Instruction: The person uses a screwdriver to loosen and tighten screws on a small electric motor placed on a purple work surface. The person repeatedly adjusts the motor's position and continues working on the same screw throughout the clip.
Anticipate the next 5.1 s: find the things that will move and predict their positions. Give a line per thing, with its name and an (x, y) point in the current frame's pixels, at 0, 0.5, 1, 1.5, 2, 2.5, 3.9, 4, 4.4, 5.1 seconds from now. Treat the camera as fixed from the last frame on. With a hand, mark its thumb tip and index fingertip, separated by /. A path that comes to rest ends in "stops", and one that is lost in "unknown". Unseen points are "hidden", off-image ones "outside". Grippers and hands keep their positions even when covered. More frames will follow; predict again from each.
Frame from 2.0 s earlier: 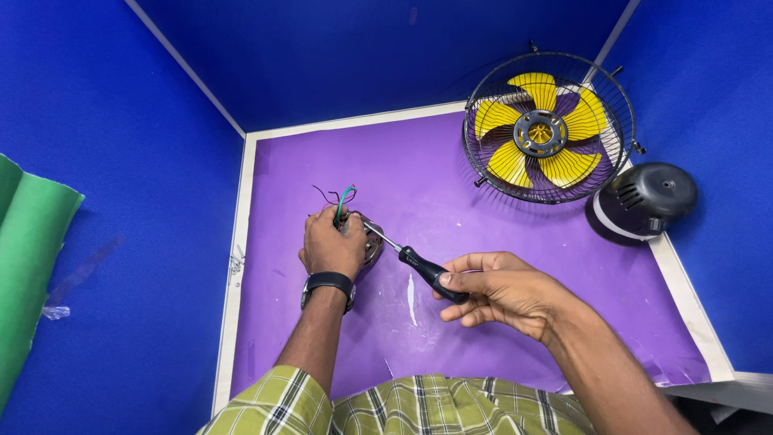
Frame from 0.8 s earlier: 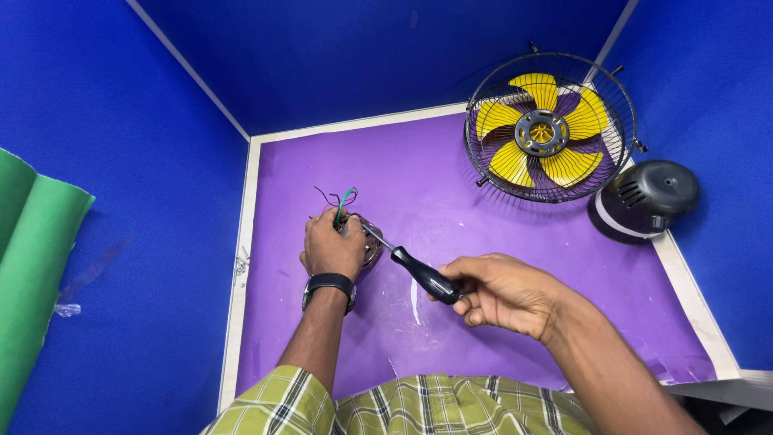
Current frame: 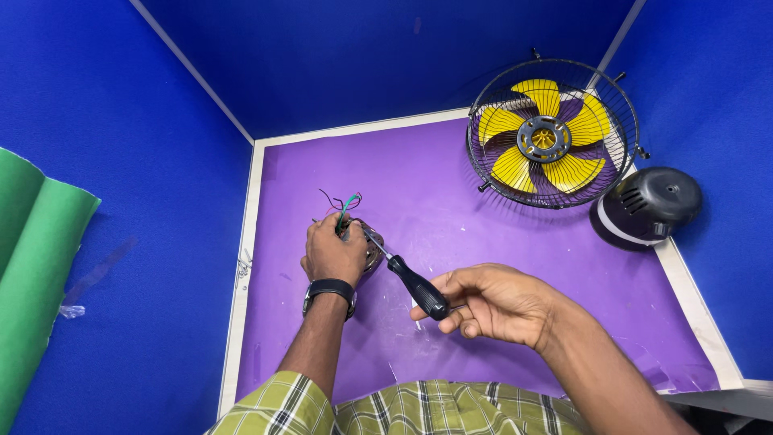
black-handled screwdriver: (406, 274) (408, 274) (411, 274) (416, 269) (413, 269) (411, 267) (408, 291) (408, 291) (397, 294) (390, 296)
left hand: (356, 225)/(346, 220) (357, 225)/(349, 221) (358, 224)/(349, 222) (353, 226)/(345, 222) (354, 223)/(343, 218) (347, 221)/(331, 227) (360, 232)/(351, 229) (359, 232)/(351, 227) (347, 234)/(340, 230) (340, 234)/(335, 230)
right hand: (444, 283)/(429, 297) (425, 295)/(429, 297) (425, 301)/(411, 289) (434, 292)/(421, 289) (426, 296)/(414, 280) (426, 290)/(415, 277) (422, 329)/(422, 321) (414, 335)/(427, 334) (429, 324)/(421, 328) (419, 334)/(414, 333)

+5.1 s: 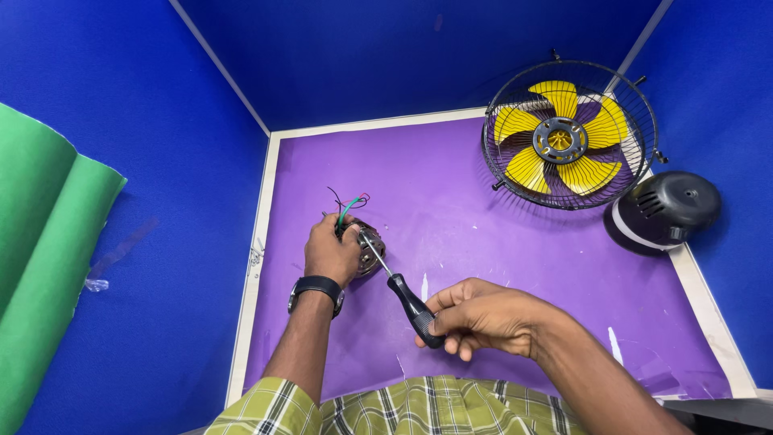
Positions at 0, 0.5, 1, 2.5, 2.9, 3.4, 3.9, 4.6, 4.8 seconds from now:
black-handled screwdriver: (402, 290) (400, 292) (400, 294) (383, 299) (385, 299) (385, 297) (385, 299) (379, 302) (385, 299)
right hand: (430, 329)/(425, 328) (432, 328)/(428, 329) (413, 339)/(426, 333) (412, 339)/(402, 343) (399, 332)/(408, 341) (401, 344)/(398, 340) (422, 338)/(407, 339) (413, 342)/(402, 341) (398, 344)/(409, 346)

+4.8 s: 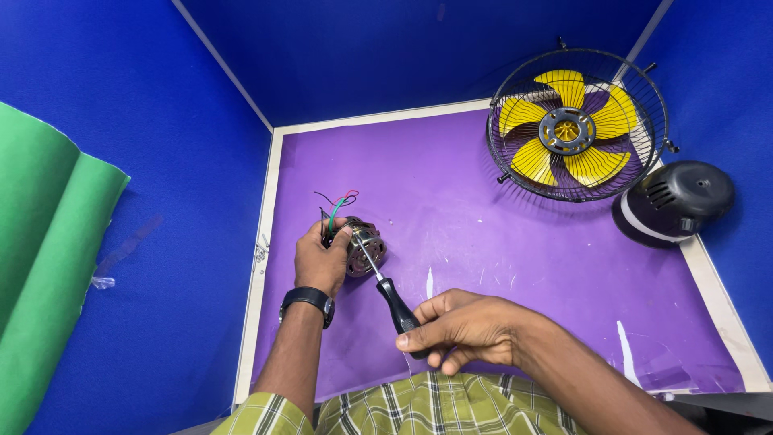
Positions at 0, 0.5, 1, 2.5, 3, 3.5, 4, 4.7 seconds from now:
right hand: (403, 338)/(414, 340) (424, 332)/(401, 329) (410, 330)/(413, 333) (413, 319)/(412, 333) (401, 334)/(410, 340) (406, 340)/(410, 343) (412, 332)/(405, 345) (432, 321)/(410, 321)

